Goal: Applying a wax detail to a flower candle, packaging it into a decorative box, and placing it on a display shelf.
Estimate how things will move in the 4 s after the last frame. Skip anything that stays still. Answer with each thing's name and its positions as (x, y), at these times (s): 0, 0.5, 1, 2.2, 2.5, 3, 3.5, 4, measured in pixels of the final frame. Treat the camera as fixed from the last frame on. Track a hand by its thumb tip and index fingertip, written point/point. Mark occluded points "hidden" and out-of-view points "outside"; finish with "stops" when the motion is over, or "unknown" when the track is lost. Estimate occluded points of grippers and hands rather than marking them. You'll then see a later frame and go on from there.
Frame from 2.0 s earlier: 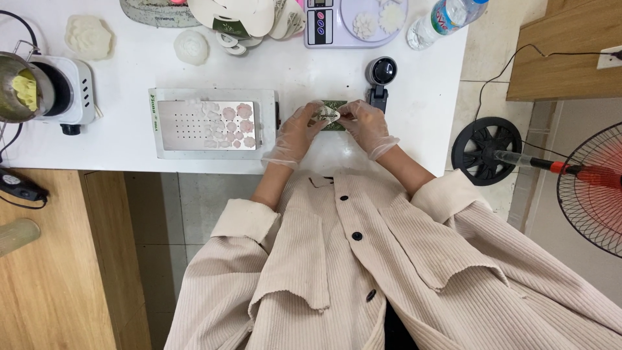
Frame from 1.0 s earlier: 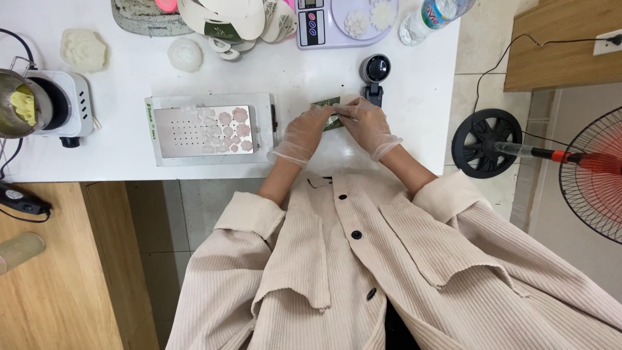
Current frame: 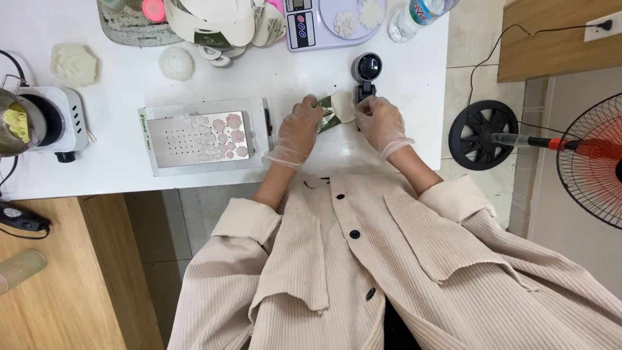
green and white leaf-patterned gift box: (329, 112) (334, 113) (329, 116) (319, 116) stops
left hand: (317, 119)/(320, 113) (314, 124)/(323, 112) (319, 123)/(327, 113) (313, 126)/(317, 115) (313, 128)/(317, 117) (317, 126)/(319, 116) (318, 125)/(320, 115) (315, 130)/(307, 117)
right hand: (354, 114)/(364, 104) (356, 110)/(360, 103) (335, 114)/(345, 121) (333, 119)/(331, 110) (332, 119)/(329, 109) (330, 117)/(326, 105) (330, 120)/(322, 105) (326, 123)/(325, 114)

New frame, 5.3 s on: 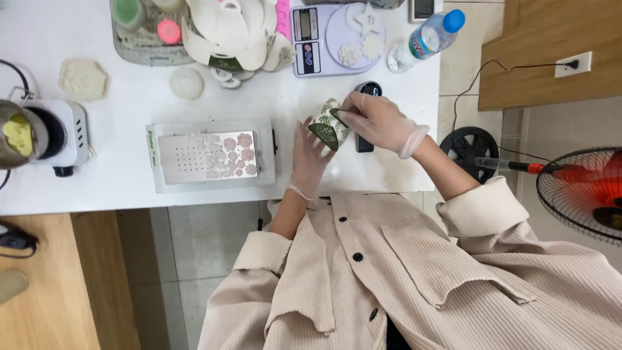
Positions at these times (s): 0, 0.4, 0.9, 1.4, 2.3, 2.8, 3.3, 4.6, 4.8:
green and white leaf-patterned gift box: (328, 126) (372, 118) (502, 133) outside outside outside outside hidden hidden
left hand: (298, 123)/(312, 119) (349, 80)/(389, 75) (496, 80)/(555, 90) outside outside outside outside unknown
right hand: (342, 116)/(349, 115) (472, 77)/(441, 90) outside outside outside unknown

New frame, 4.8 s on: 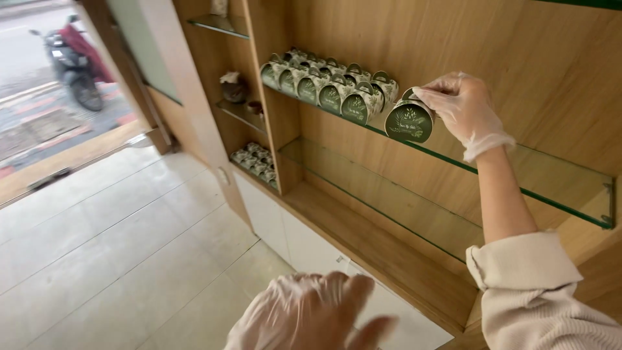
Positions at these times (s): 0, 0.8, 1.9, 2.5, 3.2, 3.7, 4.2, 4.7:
green and white leaf-patterned gift box: (409, 119) (404, 97) (397, 95) (397, 95) hidden hidden hidden hidden
right hand: (420, 93)/(423, 95) (404, 115)/(428, 87) (369, 211)/(392, 210) outside unknown

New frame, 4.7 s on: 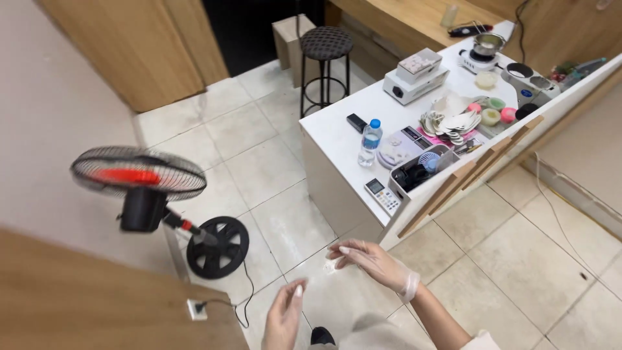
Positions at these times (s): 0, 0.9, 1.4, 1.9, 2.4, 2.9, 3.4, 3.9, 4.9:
white star-shaped wax piece: hidden (407, 148) (407, 148) (407, 148) (407, 148) (407, 148) (407, 148) (407, 148) (410, 161)
left hand: (299, 289)/(304, 281) (278, 76)/(284, 77) (295, 33)/(300, 40) (321, 53)/(330, 59) (342, 60)/(348, 67) (388, 34)/(387, 44) (402, 34)/(398, 45) (398, 48)/(394, 58) (405, 41)/(403, 51)
right hand: (345, 248)/(334, 248) (297, 78)/(295, 80) (307, 61)/(311, 71) (337, 68)/(340, 76) (353, 79)/(355, 87) (394, 55)/(395, 68) (394, 73)/(393, 85) (402, 98)/(403, 108) (413, 159)/(410, 169)

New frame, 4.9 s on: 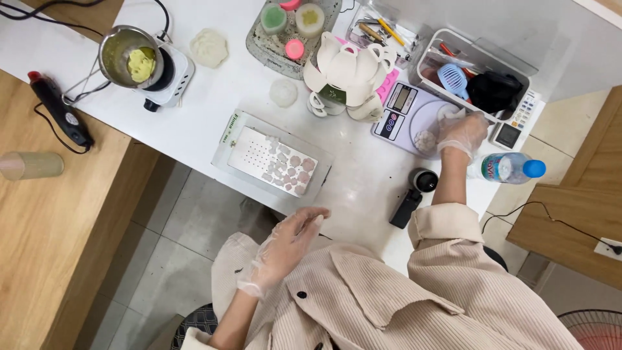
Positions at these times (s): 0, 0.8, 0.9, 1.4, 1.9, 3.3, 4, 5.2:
white star-shaped wax piece: (451, 118) (284, 171) (271, 172) (225, 169) (232, 156) (219, 185) (205, 176) (243, 165)
left hand: (315, 222)/(322, 213) (189, 178)/(208, 179) (181, 177)/(200, 179) (159, 172)/(181, 176) (176, 178)/(194, 179) (185, 171)/(213, 175) (181, 148)/(222, 151) (189, 151)/(217, 145)
right hand: (443, 115)/(471, 112) (285, 166)/(280, 150) (263, 171)/(269, 149) (232, 164)/(226, 145) (222, 171)/(224, 138) (226, 180)/(234, 173) (198, 202)/(217, 172) (243, 188)/(269, 161)

